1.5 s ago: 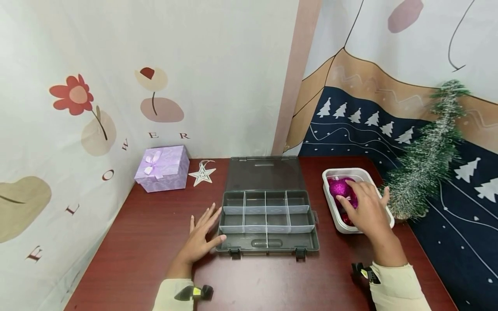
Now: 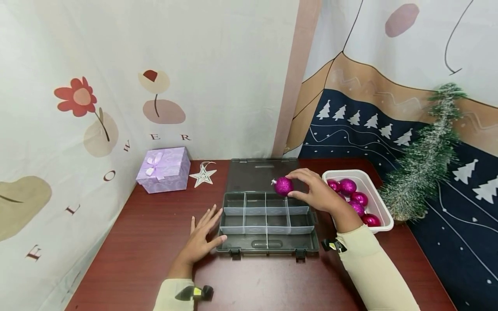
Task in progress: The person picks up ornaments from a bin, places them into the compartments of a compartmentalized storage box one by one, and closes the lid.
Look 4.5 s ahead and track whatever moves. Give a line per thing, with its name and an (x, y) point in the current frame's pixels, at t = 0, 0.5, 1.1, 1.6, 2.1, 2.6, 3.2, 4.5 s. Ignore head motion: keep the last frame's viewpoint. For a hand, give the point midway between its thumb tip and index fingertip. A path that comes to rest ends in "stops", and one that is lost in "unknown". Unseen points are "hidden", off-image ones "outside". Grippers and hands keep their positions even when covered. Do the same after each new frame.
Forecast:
glittery magenta ball ornament: (283, 186) (268, 186) (244, 188) (234, 195) (235, 198) (235, 202) stops
right hand: (280, 187) (264, 186) (239, 188) (229, 193) (230, 196) (229, 196) (228, 200) (244, 188)

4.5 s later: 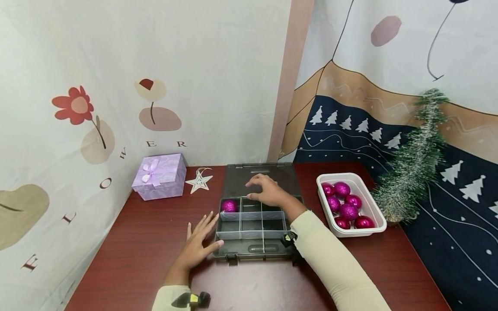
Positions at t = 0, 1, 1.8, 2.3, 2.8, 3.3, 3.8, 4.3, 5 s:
glittery magenta ball ornament: (349, 212) (349, 212) (349, 212) (349, 212) (348, 210) (348, 210) (348, 202) (338, 189) (309, 184)
right hand: (240, 192) (283, 186) (324, 193) (337, 203) (340, 209) (341, 210) (343, 202) (333, 186) (305, 182)

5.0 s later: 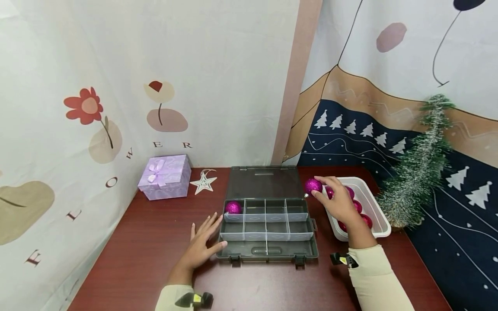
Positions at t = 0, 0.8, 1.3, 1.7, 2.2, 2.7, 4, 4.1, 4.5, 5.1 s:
glittery magenta ball ornament: (313, 187) (279, 192) (262, 198) (256, 203) (255, 206) stops
right hand: (309, 185) (273, 191) (256, 196) (249, 201) (248, 204) (257, 199) (319, 188) (323, 189) (334, 193) (334, 202)

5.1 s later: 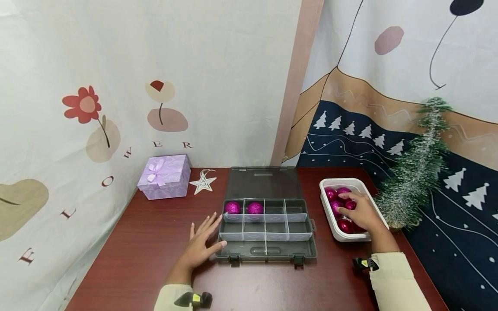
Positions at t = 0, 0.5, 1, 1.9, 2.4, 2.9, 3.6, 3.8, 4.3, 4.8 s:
glittery magenta ball ornament: (336, 207) (337, 206) (337, 207) (342, 200) (341, 195) (334, 192) (316, 190) (310, 190) (293, 193) (281, 199)
right hand: (332, 203) (331, 207) (330, 209) (337, 197) (337, 193) (333, 189) (311, 187) (306, 188) (291, 191) (278, 198)

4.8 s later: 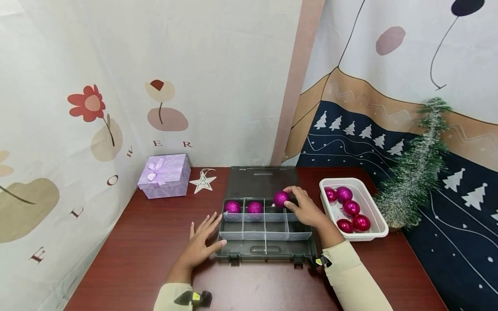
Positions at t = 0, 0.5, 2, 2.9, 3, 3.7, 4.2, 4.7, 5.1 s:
glittery magenta ball ornament: (281, 199) (276, 203) (275, 207) stops
right hand: (278, 197) (272, 201) (294, 193) (324, 188) (326, 188) (337, 190) stops

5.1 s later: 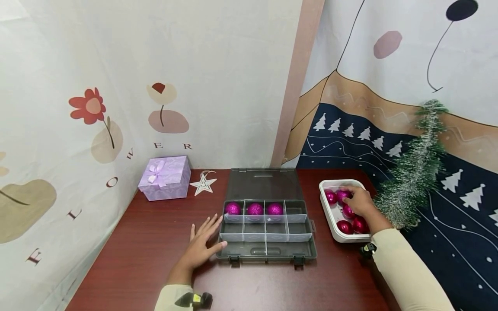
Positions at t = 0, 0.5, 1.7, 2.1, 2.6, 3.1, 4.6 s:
glittery magenta ball ornament: (343, 196) (346, 193) (329, 188) (309, 192) (294, 195) (297, 200) (293, 209)
right hand: (337, 195) (339, 191) (324, 187) (302, 192) (287, 196) (291, 199) (303, 196)

